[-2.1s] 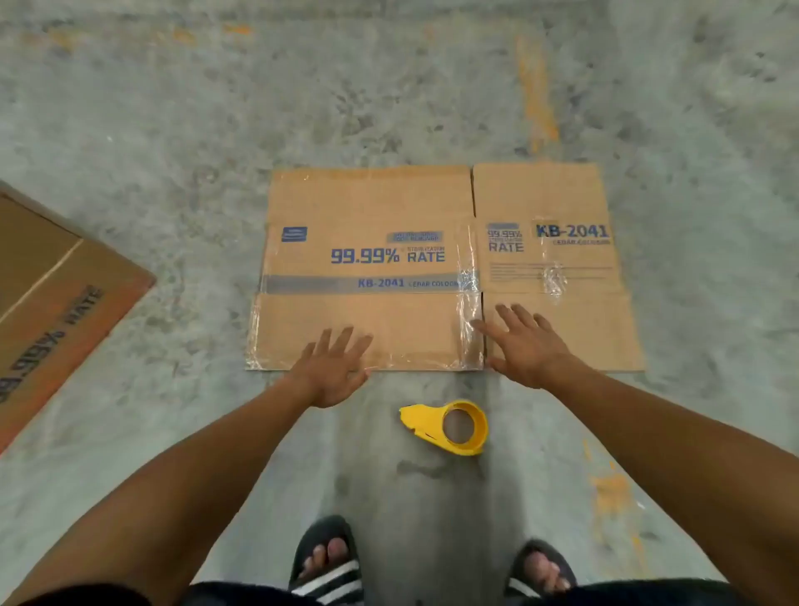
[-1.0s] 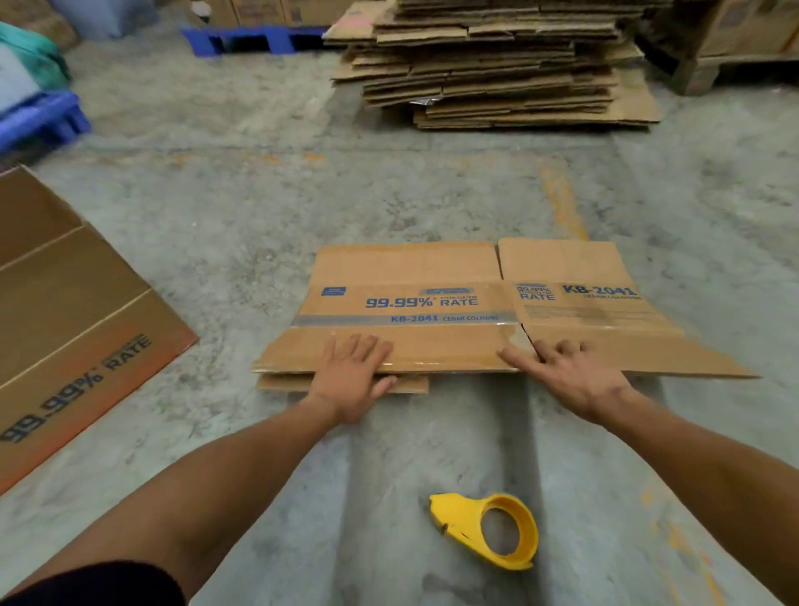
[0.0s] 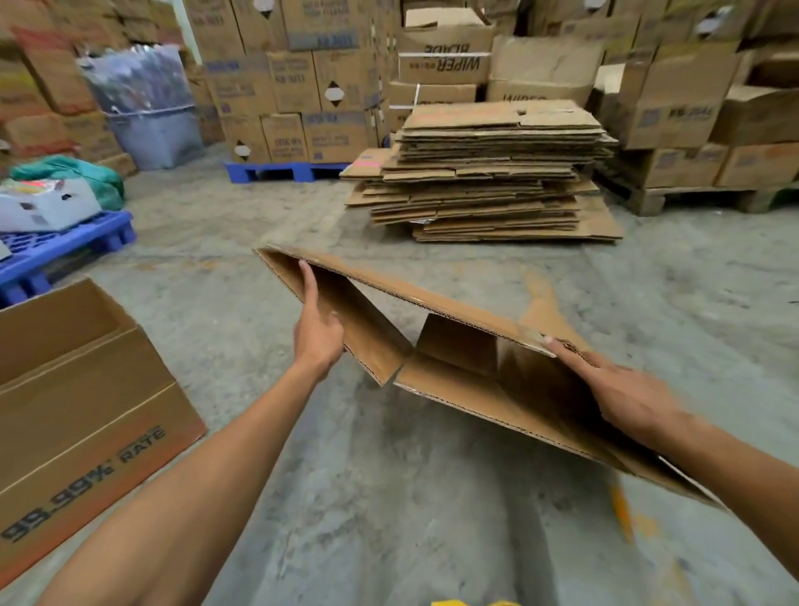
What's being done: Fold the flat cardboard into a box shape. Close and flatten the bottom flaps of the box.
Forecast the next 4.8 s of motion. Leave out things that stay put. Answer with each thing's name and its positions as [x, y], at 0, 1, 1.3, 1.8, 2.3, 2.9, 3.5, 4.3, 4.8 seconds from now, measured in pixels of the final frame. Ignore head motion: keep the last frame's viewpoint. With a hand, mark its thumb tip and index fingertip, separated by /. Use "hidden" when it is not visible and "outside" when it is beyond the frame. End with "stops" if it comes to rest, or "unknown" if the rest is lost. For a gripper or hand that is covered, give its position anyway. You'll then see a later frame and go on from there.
brown KB-2041 cardboard box: [481, 369] [477, 358] [484, 356] [471, 371] [470, 387] [495, 393] [485, 392] [491, 387] [454, 393]
left hand: [330, 316]/[301, 259] [321, 256]/[326, 220] [381, 271]/[384, 234] [400, 317]/[394, 279] [397, 403]/[397, 363] [418, 405]/[408, 380] [410, 374]/[413, 383] [396, 357]/[388, 324] [370, 376]/[359, 346]
right hand: [603, 387]/[552, 332] [630, 237]/[616, 214] [624, 248]/[625, 208] [555, 316]/[560, 308] [533, 398]/[540, 348] [519, 261]/[531, 235] [506, 323]/[524, 331] [563, 361]/[564, 332] [503, 405]/[518, 364]

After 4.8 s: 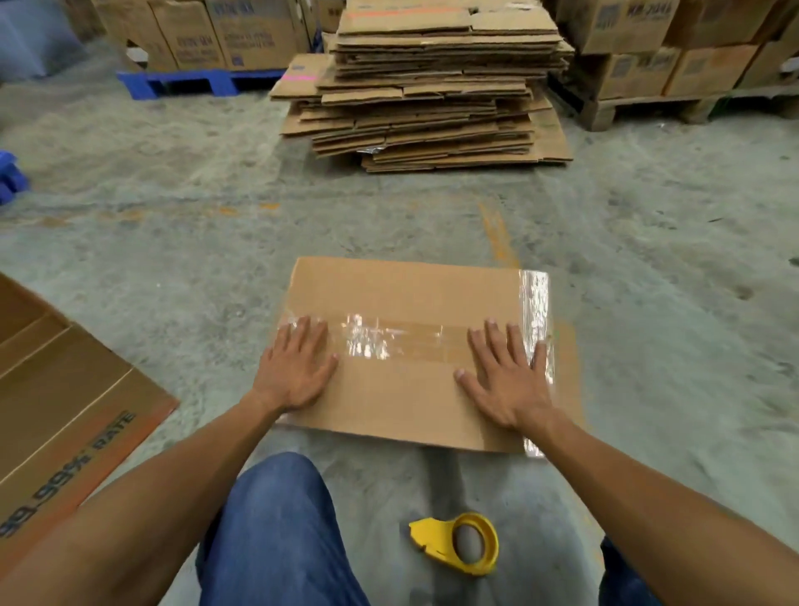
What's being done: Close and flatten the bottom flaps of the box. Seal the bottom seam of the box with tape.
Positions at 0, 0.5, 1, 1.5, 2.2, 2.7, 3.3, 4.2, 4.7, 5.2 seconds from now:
brown KB-2041 cardboard box: [418, 356] [424, 333] [422, 333] [421, 364] [439, 455] [438, 477] [449, 487] stops
yellow tape dispenser: [456, 542] [456, 542] [456, 542] [456, 542] [456, 542] [456, 542] [456, 542] [450, 602] [434, 508] [479, 408]
left hand: [337, 353]/[322, 321] [350, 348]/[335, 318] [359, 324]/[347, 305] [357, 363]/[339, 336] [354, 427]/[336, 396] [359, 461]/[342, 414] [394, 464]/[382, 412] [382, 454]/[370, 406] [377, 451]/[369, 405] [402, 370]/[433, 413]
right hand: [463, 370]/[475, 328] [469, 353]/[470, 320] [468, 338]/[471, 312] [482, 343]/[497, 321] [505, 413]/[509, 380] [505, 440]/[509, 404] [419, 534]/[404, 512] outside/[417, 571] [415, 498]/[388, 488] [485, 392]/[445, 375]

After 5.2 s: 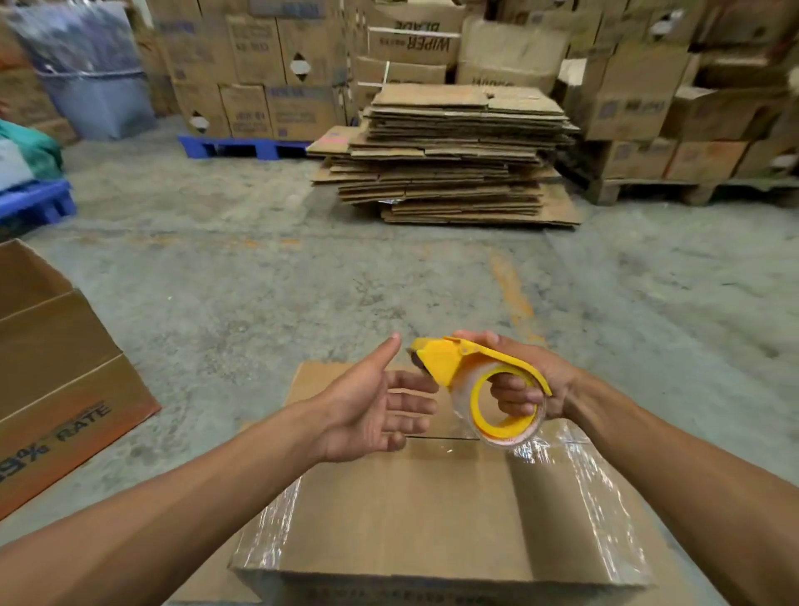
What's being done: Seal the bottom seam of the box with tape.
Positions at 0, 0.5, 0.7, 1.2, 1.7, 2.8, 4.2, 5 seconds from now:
yellow tape dispenser: [484, 389] [511, 382] [506, 385] [506, 408] [405, 410] [387, 427] [529, 436] [666, 445]
left hand: [403, 338]/[433, 393] [439, 381]/[445, 382] [437, 388]/[444, 389] [343, 401]/[350, 404] [267, 395]/[273, 406] [271, 422]/[274, 430] [398, 476]/[399, 414] [473, 472]/[466, 418]
right hand: [492, 340]/[449, 339] [517, 337]/[473, 338] [513, 339]/[468, 339] [497, 374]/[464, 371] [380, 401]/[366, 385] [359, 417]/[346, 406] [511, 436]/[489, 420] [659, 443]/[625, 427]

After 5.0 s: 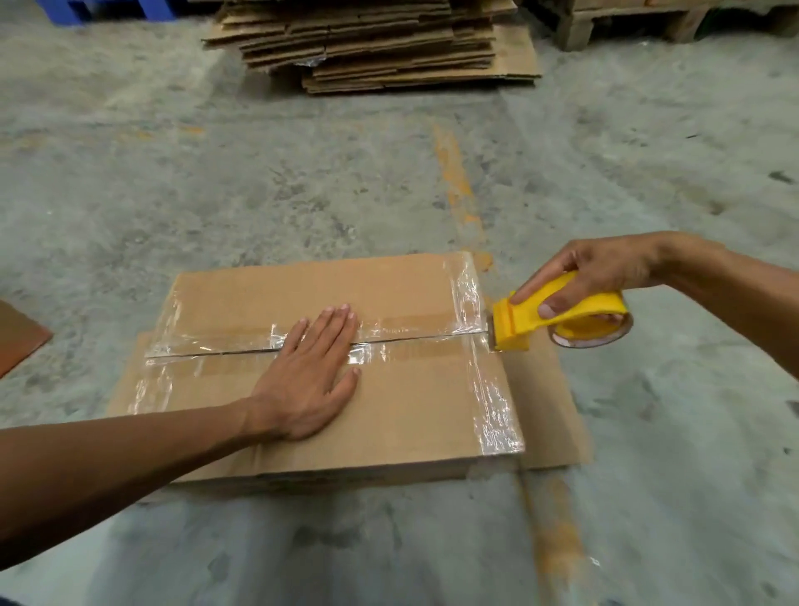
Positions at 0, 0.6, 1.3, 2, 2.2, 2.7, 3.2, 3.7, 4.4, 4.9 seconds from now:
yellow tape dispenser: [562, 317] [580, 317] [561, 331] [630, 413] [630, 360] [547, 214] [461, 220] [472, 214] [490, 231] [571, 328]
left hand: [355, 367]/[353, 312] [518, 363]/[495, 298] [522, 364]/[501, 303] [517, 371]/[514, 324] [529, 361]/[495, 353] [436, 193]/[456, 241] [383, 201]/[390, 234] [405, 196]/[406, 217] [417, 238]/[414, 239] [398, 244]/[404, 244]
right hand: [540, 317]/[514, 303] [568, 315]/[537, 302] [528, 338]/[508, 321] [598, 403]/[597, 376] [599, 349]/[605, 322] [557, 156]/[527, 161] [465, 158]/[437, 167] [480, 152]/[447, 159] [492, 167]/[460, 180] [573, 273]/[546, 261]

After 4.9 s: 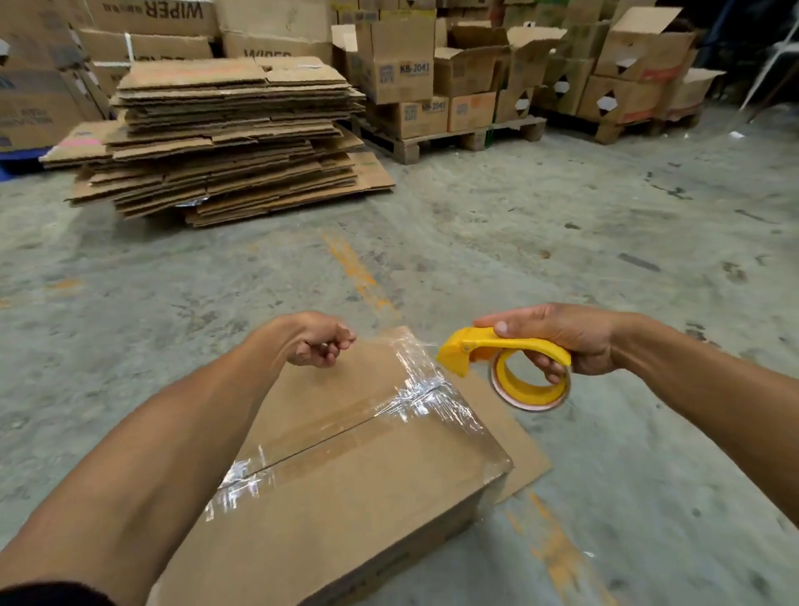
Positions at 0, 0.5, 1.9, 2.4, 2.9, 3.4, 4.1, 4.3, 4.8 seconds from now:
brown KB-2041 cardboard box: [331, 475] [331, 475] [331, 475] [331, 475] [331, 475] [331, 475] [331, 475] [331, 475] [336, 491]
yellow tape dispenser: [508, 365] [475, 395] [457, 405] [533, 509] [531, 514] outside [561, 593] [542, 595] [456, 590]
left hand: [347, 341]/[355, 340] [405, 310]/[408, 313] [425, 360]/[442, 343] [469, 410]/[488, 388] [486, 425]/[496, 427] [487, 424]/[503, 419] [509, 472]/[517, 430] [456, 507]/[468, 438] outside/[306, 529]
right hand: [497, 328]/[473, 324] [454, 363]/[459, 352] [437, 379]/[441, 368] [507, 468]/[505, 453] [516, 478]/[511, 460] [538, 564]/[550, 572] [513, 554]/[526, 560] [495, 561]/[503, 566] [415, 560]/[395, 552]

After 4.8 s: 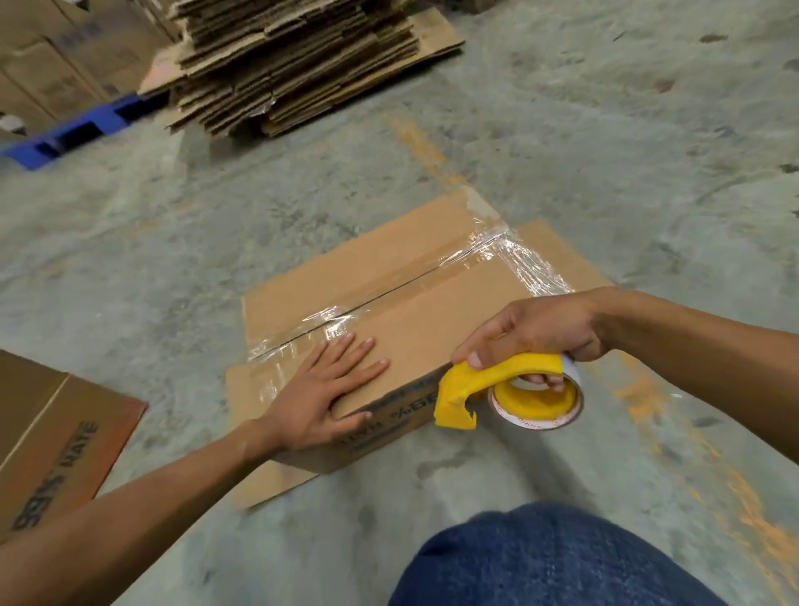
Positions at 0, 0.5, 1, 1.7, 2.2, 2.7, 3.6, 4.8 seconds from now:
brown KB-2041 cardboard box: [406, 325] [422, 307] [426, 306] [492, 277] [544, 258] [548, 252] stops
yellow tape dispenser: [512, 389] [523, 295] [479, 282] [482, 267] [591, 212] [653, 189] [543, 242] [508, 262]
left hand: [371, 409]/[384, 355] [495, 327]/[509, 309] [396, 382]/[414, 337] [475, 369]/[495, 329] [592, 292]/[595, 284] [535, 176]/[559, 209] [420, 192]/[420, 199] [415, 202]/[415, 208]
right hand: [472, 363]/[457, 363] [497, 249]/[468, 250] [447, 239]/[425, 237] [457, 228]/[434, 228] [590, 149]/[536, 165] [662, 119]/[591, 140] [526, 206]/[518, 196] [490, 241]/[485, 227]

